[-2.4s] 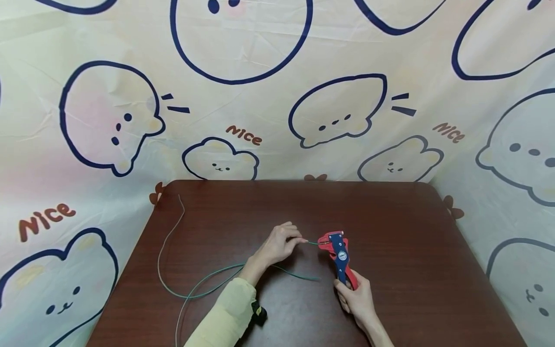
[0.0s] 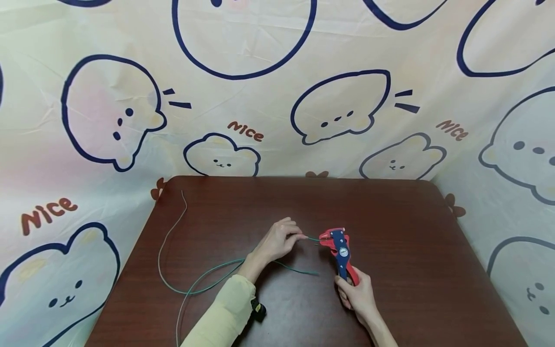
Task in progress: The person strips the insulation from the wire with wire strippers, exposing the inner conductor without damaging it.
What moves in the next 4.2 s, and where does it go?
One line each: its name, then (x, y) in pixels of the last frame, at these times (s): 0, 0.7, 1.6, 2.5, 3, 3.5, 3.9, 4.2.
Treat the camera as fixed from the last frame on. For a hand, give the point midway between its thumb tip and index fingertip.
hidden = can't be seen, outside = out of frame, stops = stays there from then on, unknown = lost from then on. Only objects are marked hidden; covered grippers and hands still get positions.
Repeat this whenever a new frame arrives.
thin green wire: (187, 293) (176, 297) (177, 296) (179, 292) (180, 287) (182, 285) stops
left hand: (300, 238) (287, 231) (287, 226) (286, 215) (283, 206) (287, 208) (289, 210) (289, 211)

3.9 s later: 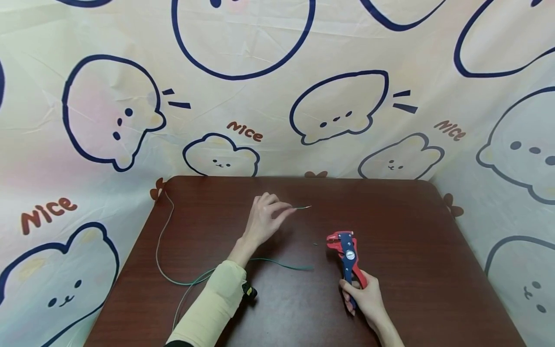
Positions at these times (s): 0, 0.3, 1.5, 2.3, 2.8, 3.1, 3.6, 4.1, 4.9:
thin green wire: (182, 283) (183, 284) (185, 281) (186, 278) (186, 277) (186, 276) (200, 249) (191, 266) (185, 280)
left hand: (288, 210) (288, 211) (291, 223) (292, 222) (292, 224) (293, 225) (290, 226) (290, 224) (298, 220)

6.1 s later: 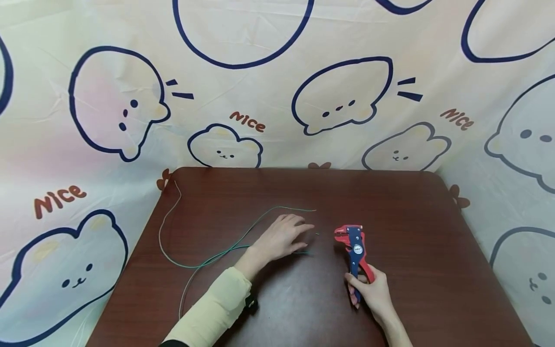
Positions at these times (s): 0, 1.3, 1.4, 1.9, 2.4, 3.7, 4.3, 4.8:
thin green wire: (206, 261) (207, 261) (207, 261) (206, 261) (207, 263) (202, 256) (189, 261) (190, 262)
left hand: (305, 236) (304, 254) (299, 253) (291, 254) (290, 250) (289, 209) (288, 213) (289, 219)

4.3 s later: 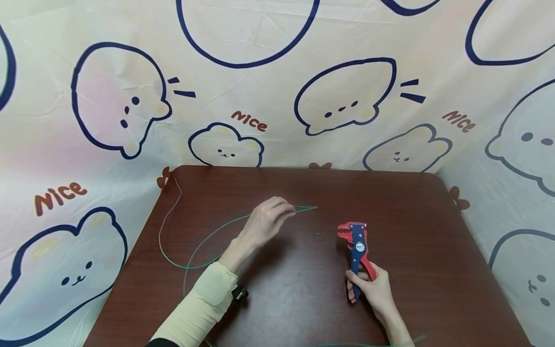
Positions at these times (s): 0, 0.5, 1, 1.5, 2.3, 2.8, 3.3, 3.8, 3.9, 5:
red and blue wire stripper: (359, 248) (359, 246) (355, 245) (352, 245) (344, 245) (341, 246) (340, 247) stops
left hand: (289, 213) (291, 218) (294, 223) (295, 226) (294, 228) (295, 229) (296, 231) stops
right hand: (344, 270) (341, 268) (336, 267) (332, 268) (326, 268) (323, 270) (322, 270) stops

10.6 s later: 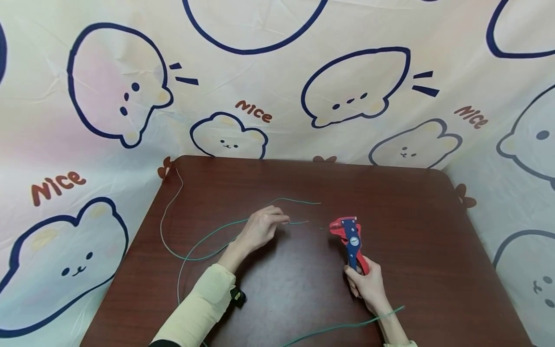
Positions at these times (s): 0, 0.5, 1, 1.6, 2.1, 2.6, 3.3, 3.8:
red and blue wire stripper: (354, 242) (353, 242) (352, 242) (350, 242) (344, 243) stops
right hand: (342, 270) (341, 270) (341, 270) (337, 268) (330, 269) stops

